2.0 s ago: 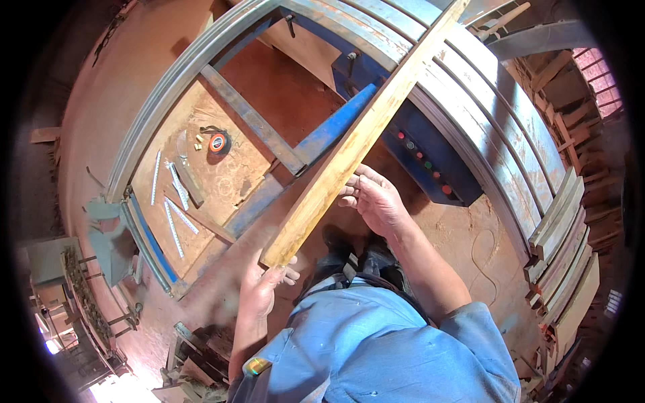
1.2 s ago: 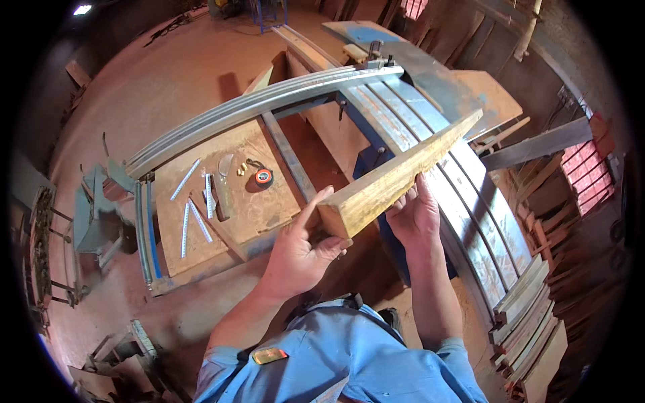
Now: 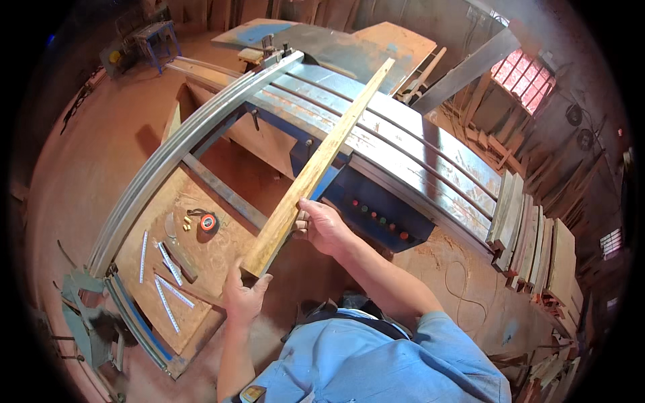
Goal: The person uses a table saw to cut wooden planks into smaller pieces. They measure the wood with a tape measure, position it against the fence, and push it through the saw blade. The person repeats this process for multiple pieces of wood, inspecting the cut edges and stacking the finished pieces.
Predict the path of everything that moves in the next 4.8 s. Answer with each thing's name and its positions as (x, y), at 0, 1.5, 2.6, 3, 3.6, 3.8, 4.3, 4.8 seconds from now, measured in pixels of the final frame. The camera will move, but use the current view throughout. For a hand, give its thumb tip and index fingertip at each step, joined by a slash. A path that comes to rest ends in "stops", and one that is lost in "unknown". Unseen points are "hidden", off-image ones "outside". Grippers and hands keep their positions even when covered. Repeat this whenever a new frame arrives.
long wooden plank: (321, 161) (315, 174) (321, 191) (318, 189) (327, 177) (332, 181) (335, 181) (342, 156)
left hand: (270, 276)/(246, 259) (250, 277)/(236, 270) (249, 273)/(254, 271) (247, 264)/(230, 256) (252, 260)/(231, 245) (250, 264)/(239, 251) (251, 266)/(217, 245) (246, 235)/(217, 215)
right hand: (302, 199)/(295, 206) (341, 222)/(339, 228) (325, 215)/(324, 222) (324, 177)/(318, 181) (323, 151)/(311, 161) (326, 147)/(313, 157) (326, 149)/(317, 154) (333, 118)/(324, 125)

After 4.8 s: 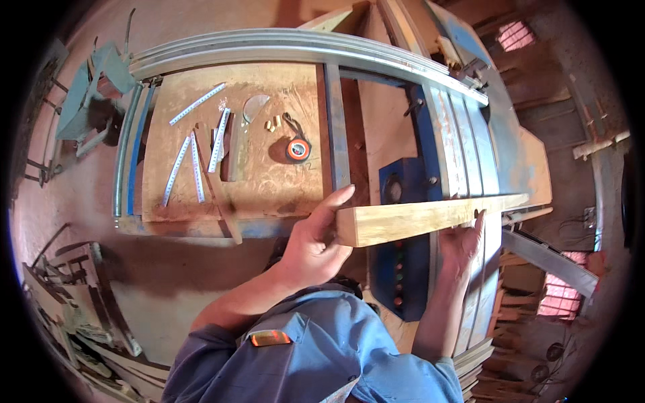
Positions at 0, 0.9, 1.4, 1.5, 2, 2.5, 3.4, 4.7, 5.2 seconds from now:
long wooden plank: (438, 216) (452, 206) (431, 206) (429, 204) (429, 197) (425, 196) (420, 199) stops
orange and black tape measure: (298, 150) (298, 150) (298, 150) (298, 150) (298, 150) (298, 150) (295, 147) (402, 271) (377, 279)
left hand: (352, 237)/(347, 189) (376, 264)/(382, 195) (289, 214)/(295, 212) (286, 212)/(291, 209) (279, 191)/(282, 193) (267, 191)/(260, 188) (288, 160)/(291, 137) (382, 265)/(384, 275) (367, 272)/(360, 272)
right hand: (483, 209)/(471, 201) (495, 205)/(474, 189) (411, 208)/(400, 205) (407, 211)/(396, 209) (406, 230)/(398, 227) (399, 239)/(392, 239) (396, 263)/(389, 263) (392, 271)/(397, 260) (365, 290)/(370, 269)

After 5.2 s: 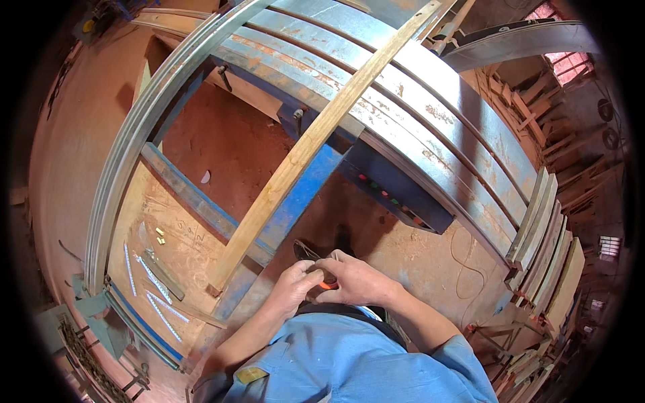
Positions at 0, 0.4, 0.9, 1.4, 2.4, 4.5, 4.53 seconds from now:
long wooden plank: (314, 137) (314, 137) (314, 137) (311, 145) (316, 147) (267, 177) (267, 177)
orange and black tape measure: (324, 277) (336, 289) (353, 273) (368, 243) (367, 241) (298, 295) (286, 298)
left hand: (320, 270)/(322, 268) (315, 289)/(311, 283) (269, 231)/(264, 221) (262, 240)/(241, 214) (263, 234)/(258, 222) (275, 272)/(278, 244) (273, 276)/(284, 247)
right hand: (319, 300)/(316, 268) (335, 309)/(318, 276) (342, 265)/(350, 277) (354, 213)/(360, 220) (361, 213)/(366, 217) (307, 254)/(295, 249) (297, 261)/(285, 254)

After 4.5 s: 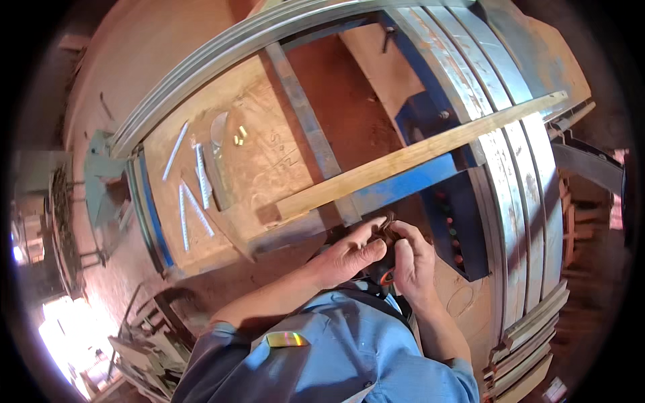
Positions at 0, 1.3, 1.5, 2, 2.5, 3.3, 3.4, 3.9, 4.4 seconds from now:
long wooden plank: (418, 153) (476, 124) (478, 116) (479, 108) (474, 86) (414, 39) (412, 38) stops
orange and black tape measure: (383, 269) (232, 193) stops
metal sliding saw table with fence: (512, 156) (511, 155) (510, 158) (510, 156) (504, 142) (490, 116) (490, 115) stops
left hand: (380, 242)/(388, 220) (351, 194)/(341, 156) (363, 183)/(352, 145) (395, 162)/(381, 136) (389, 116)/(377, 107) (406, 42)/(393, 32) (403, 42)/(390, 30) (317, 35)/(291, 23) (363, 45)/(353, 28)
right hand: (397, 239)/(388, 227) (385, 185)/(392, 169) (380, 182)/(388, 170) (382, 187)/(387, 175) (384, 190)/(394, 185) (395, 196)/(400, 188) stops

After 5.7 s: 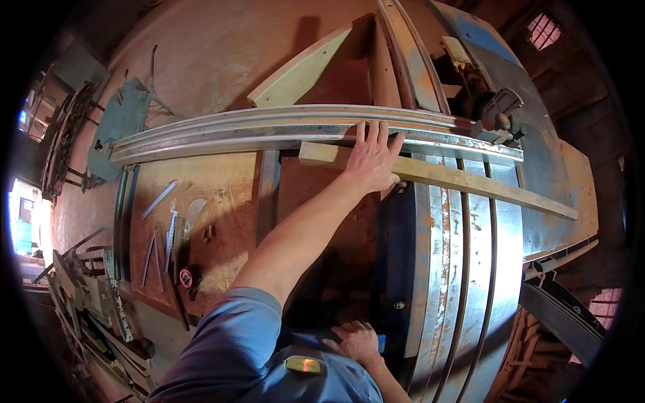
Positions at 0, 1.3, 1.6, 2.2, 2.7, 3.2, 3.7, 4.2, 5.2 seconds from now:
long wooden plank: (441, 176) (436, 158) stops
left hand: (396, 177)/(399, 133) (391, 148)/(402, 125) stops

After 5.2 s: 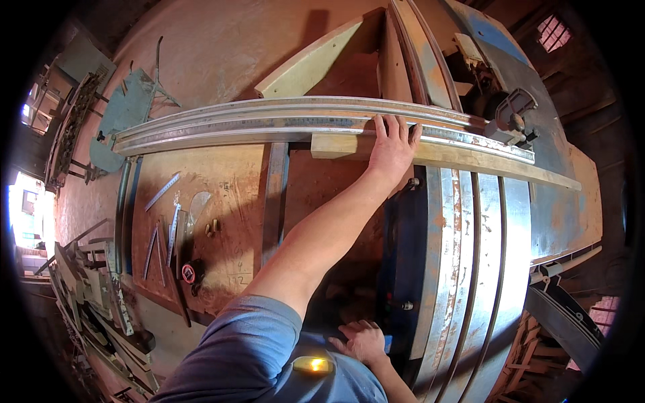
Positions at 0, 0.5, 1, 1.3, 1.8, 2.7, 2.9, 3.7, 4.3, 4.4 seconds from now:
long wooden plank: (448, 156) (452, 157) (452, 157) (452, 158) (449, 158) (452, 158) (453, 157) (459, 157) (488, 158) (490, 160)
metal sliding saw table with fence: (476, 285) (479, 287) (479, 287) (479, 287) (485, 280) (484, 282) (485, 282) (493, 280) (511, 288) (512, 290)
left hand: (405, 146)/(418, 124) (402, 147)/(416, 124) (402, 147)/(417, 124) (404, 148)/(419, 124) (406, 149)/(418, 126) (410, 150)/(418, 124) (412, 149)/(420, 124) (405, 143)/(409, 122) (385, 144)/(401, 115) (386, 146)/(402, 116)
right hand: (331, 340)/(341, 330) (341, 336)/(346, 323) (452, 232)/(460, 220) (461, 185)/(484, 176) (466, 172)/(491, 169) (470, 174)/(491, 171) (469, 173)/(491, 171) (465, 170)/(480, 167) (459, 162)/(486, 164) (459, 163)/(486, 165)

